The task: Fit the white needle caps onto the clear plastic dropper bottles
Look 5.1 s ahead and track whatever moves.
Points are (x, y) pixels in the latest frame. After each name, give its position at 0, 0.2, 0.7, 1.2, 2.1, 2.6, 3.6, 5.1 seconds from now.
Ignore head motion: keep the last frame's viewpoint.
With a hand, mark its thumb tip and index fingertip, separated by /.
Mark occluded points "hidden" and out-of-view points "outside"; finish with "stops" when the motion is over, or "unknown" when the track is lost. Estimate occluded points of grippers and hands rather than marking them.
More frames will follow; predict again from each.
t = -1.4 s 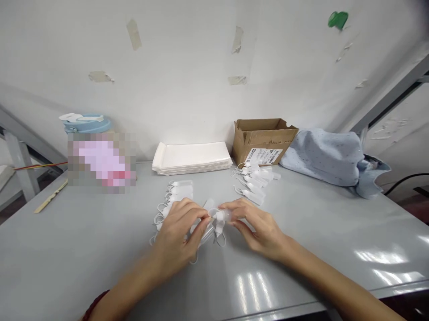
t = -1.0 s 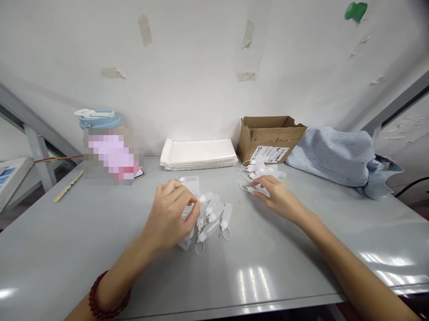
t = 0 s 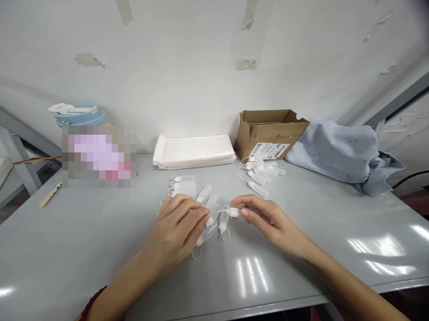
clear dropper bottle with white cap: (237, 212) (236, 216) (235, 219) (234, 221) (234, 223) (231, 227) hidden hidden
clear dropper bottle with white cap: (259, 189) (259, 189) (259, 189) (259, 189) (259, 189) (259, 189) (248, 195) (239, 210)
left hand: (203, 216)/(212, 218) (208, 220)/(216, 223) (210, 219)/(219, 226) (211, 221)/(220, 227) (211, 226)/(218, 230) (216, 228)/(221, 234) (201, 208)/(205, 206) (210, 220)/(213, 224)
right hand: (241, 211)/(231, 207) (239, 212)/(229, 207) (238, 214)/(228, 210) (237, 216)/(228, 213) (237, 219)/(231, 216) (231, 224)/(226, 218) (247, 199)/(243, 195) (244, 215)/(234, 207)

